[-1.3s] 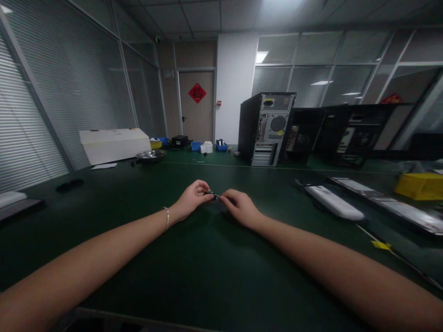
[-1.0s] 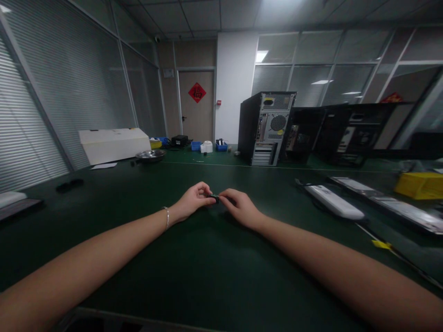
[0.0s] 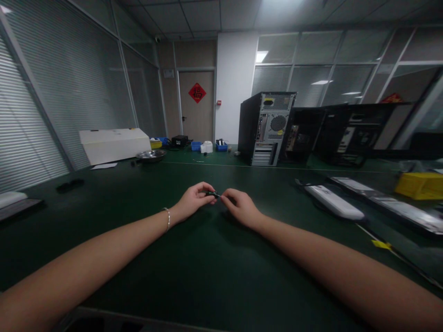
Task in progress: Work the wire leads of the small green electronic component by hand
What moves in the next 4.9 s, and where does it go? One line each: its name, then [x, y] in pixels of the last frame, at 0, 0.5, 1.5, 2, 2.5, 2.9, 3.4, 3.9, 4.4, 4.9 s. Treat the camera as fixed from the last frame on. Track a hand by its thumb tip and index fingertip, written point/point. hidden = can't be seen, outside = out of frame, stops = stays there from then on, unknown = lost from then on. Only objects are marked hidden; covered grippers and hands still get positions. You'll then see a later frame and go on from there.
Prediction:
small green electronic component: [212, 195] [214, 197] [213, 197] [212, 202] [211, 209] [211, 208] [209, 206] [215, 201] [210, 199] [211, 203]
left hand: [214, 198]/[215, 192] [215, 198]/[216, 194] [214, 198]/[213, 192] [212, 204]/[213, 198] [211, 214]/[214, 205] [210, 212]/[212, 206] [211, 212]/[214, 197] [213, 203]/[214, 193] [213, 197]/[216, 192] [214, 199]/[215, 195]
right hand: [223, 199]/[221, 203] [223, 200]/[223, 203] [218, 197]/[218, 204] [218, 196]/[218, 201] [218, 205]/[217, 206] [217, 210]/[213, 211] [218, 212]/[209, 205] [216, 207]/[212, 200] stops

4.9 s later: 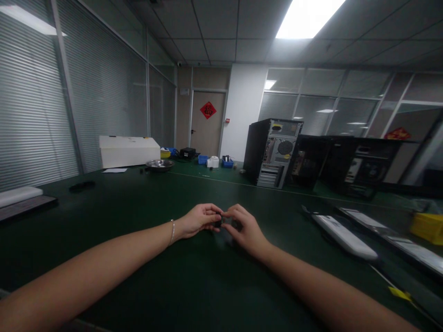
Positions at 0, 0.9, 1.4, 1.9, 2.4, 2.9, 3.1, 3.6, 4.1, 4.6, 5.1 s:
right hand: [226, 225]/[222, 218] [226, 220]/[223, 216] [229, 218]/[228, 224] stops

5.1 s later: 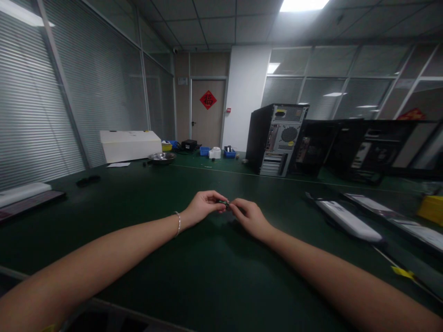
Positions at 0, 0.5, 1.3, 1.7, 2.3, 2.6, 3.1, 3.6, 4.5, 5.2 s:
small green electronic component: [224, 203] [219, 212] [218, 213] [219, 211] [223, 204] [224, 205] [223, 204] [219, 203] [222, 203] [217, 201]
left hand: [227, 208]/[227, 201] [224, 213]/[226, 215] [223, 226]/[222, 213] [221, 221]/[224, 209] [226, 215]/[228, 200] [227, 215]/[228, 200] [227, 208]/[228, 200] [224, 206]/[226, 198] stops
right hand: [232, 207]/[229, 213] [233, 205]/[231, 210] [229, 219]/[223, 212] [229, 217]/[227, 213] [230, 208]/[227, 202] [230, 209]/[226, 203] [228, 211]/[223, 202] [232, 212]/[222, 204] unknown

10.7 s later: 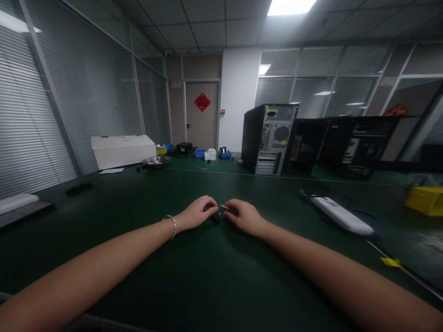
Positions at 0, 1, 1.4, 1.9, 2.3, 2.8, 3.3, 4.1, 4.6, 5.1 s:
small green electronic component: [216, 216] [220, 206] [220, 208] [219, 206] [219, 205] [219, 209] [219, 211] [217, 202] stops
left hand: [219, 210]/[219, 210] [222, 216]/[224, 200] [222, 218]/[225, 203] [221, 211]/[224, 200] [220, 215]/[223, 200] [220, 217]/[224, 205] [223, 221]/[226, 208] [219, 206]/[222, 200] stops
right hand: [227, 214]/[223, 210] [226, 210]/[223, 203] [224, 212]/[222, 207] [223, 213]/[220, 207] [225, 210]/[222, 203] [224, 213]/[223, 207] [224, 212]/[224, 207] [227, 205]/[230, 214] stops

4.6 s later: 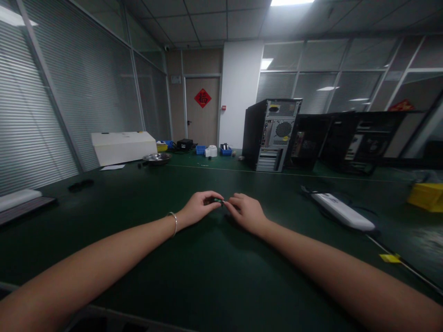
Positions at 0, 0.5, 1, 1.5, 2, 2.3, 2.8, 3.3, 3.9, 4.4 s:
small green electronic component: [218, 200] [219, 200] [219, 200] [220, 199] [218, 198] [218, 198] [220, 201] [219, 213] stops
left hand: [221, 205]/[224, 200] [222, 205]/[225, 199] [221, 204]/[224, 197] [220, 204]/[221, 196] [220, 202]/[223, 195] [221, 204]/[224, 196] [221, 204]/[225, 197] [222, 211]/[226, 212] [221, 205]/[220, 208] [224, 220]/[224, 210]

